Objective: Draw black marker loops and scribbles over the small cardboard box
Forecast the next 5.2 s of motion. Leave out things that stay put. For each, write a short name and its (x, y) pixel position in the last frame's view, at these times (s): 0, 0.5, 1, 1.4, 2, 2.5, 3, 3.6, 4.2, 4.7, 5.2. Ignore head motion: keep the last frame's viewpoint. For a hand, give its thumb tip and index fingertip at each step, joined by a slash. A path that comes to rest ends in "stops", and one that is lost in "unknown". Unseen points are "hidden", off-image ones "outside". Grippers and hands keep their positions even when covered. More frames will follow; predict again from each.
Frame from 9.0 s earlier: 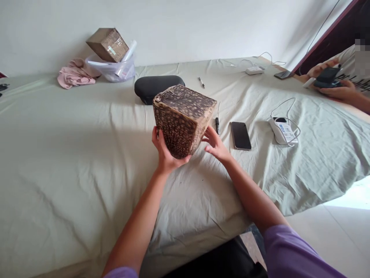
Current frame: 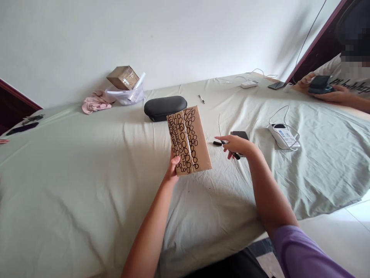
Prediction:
black marker: (232, 152) (224, 115) (217, 117) (217, 115) (239, 133) (232, 146) (223, 144) (235, 140) (233, 147) hidden hidden
black marker cap: (217, 144) (217, 144) (217, 144) (217, 144) (217, 144) (217, 144) (216, 142) (229, 149) (229, 157) hidden hidden
left hand: (179, 155)/(181, 144) (182, 156)/(180, 141) (186, 157)/(177, 138) (186, 155)/(177, 138) (187, 155)/(179, 138) (183, 154)/(178, 139) (188, 157)/(180, 137) stops
right hand: (224, 147)/(215, 138) (210, 98)/(205, 105) (197, 113)/(205, 121) (200, 109)/(208, 120) (236, 134)/(232, 131) (233, 149)/(230, 148) (226, 146)/(221, 142) (238, 130)/(233, 134) (233, 130)/(229, 140) (230, 146)/(242, 136) (233, 138)/(238, 139)

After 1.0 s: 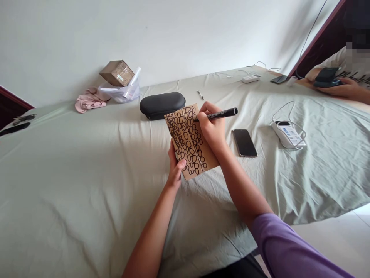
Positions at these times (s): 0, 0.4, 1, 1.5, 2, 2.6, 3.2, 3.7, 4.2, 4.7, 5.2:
small cardboard box with black scribbles: (191, 142) (191, 141) (191, 140) (187, 138) (193, 140) (192, 140) (192, 140) (193, 140) (193, 140) (194, 141) (192, 163)
black marker: (218, 115) (218, 113) (241, 132) (233, 145) (224, 142) (237, 139) (234, 147) hidden hidden hidden hidden
black marker cap: (218, 143) (218, 143) (218, 143) (218, 143) (216, 141) (230, 150) (230, 158) hidden hidden hidden hidden
black smartphone: (245, 143) (245, 143) (245, 143) (245, 143) (245, 143) (245, 143) (245, 143) (241, 139) (240, 141) (240, 135) (238, 133)
right hand: (196, 111)/(204, 120) (199, 107)/(208, 119) (238, 132)/(233, 130) (235, 149)/(231, 147) (227, 146)/(221, 141) (241, 129)/(234, 133) (235, 128)/(231, 139) (231, 144)/(243, 134) (235, 137)/(240, 138) (249, 125)/(229, 129) (235, 117)/(210, 125)

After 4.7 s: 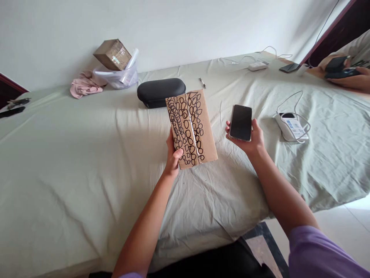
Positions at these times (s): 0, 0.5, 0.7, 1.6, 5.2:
small cardboard box with black scribbles: (191, 129) (189, 152) (188, 160) (189, 135) (183, 126)
black smartphone: (240, 123) (226, 121) (192, 119) (208, 94) hidden
right hand: (251, 114)/(230, 119) (236, 103)/(209, 111) (205, 96)/(174, 103) (218, 73)/(200, 84) (199, 127)/(184, 104)

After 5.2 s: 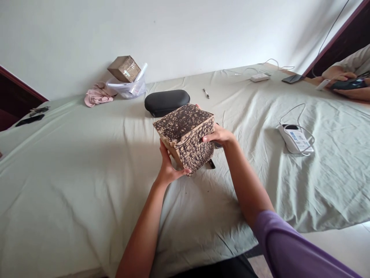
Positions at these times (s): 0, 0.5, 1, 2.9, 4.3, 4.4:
black marker: (210, 164) (210, 164) (210, 164) hidden (209, 142) (209, 143)
left hand: (188, 168)/(166, 138) (187, 169)/(177, 147) (172, 153)/(161, 128) (165, 126)/(171, 120) (172, 135)/(175, 126) (172, 136)/(174, 126)
right hand: (202, 140)/(188, 117) (208, 152)/(190, 112) (206, 154)/(191, 106) (203, 105)/(202, 96) (207, 143)/(206, 145) (207, 144)/(207, 146)

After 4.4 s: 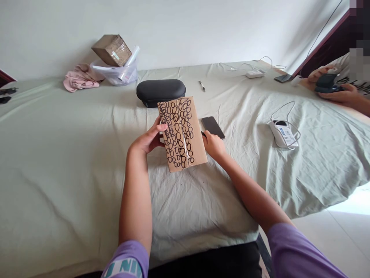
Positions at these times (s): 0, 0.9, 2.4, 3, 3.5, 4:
black marker: (205, 135) (223, 142) (217, 110) (222, 130) (213, 143) (209, 142)
right hand: (203, 136)/(202, 139) (216, 132)/(209, 130) (201, 98)/(200, 104) (223, 127)/(220, 122) (217, 147)/(211, 144) (209, 143)/(204, 138)

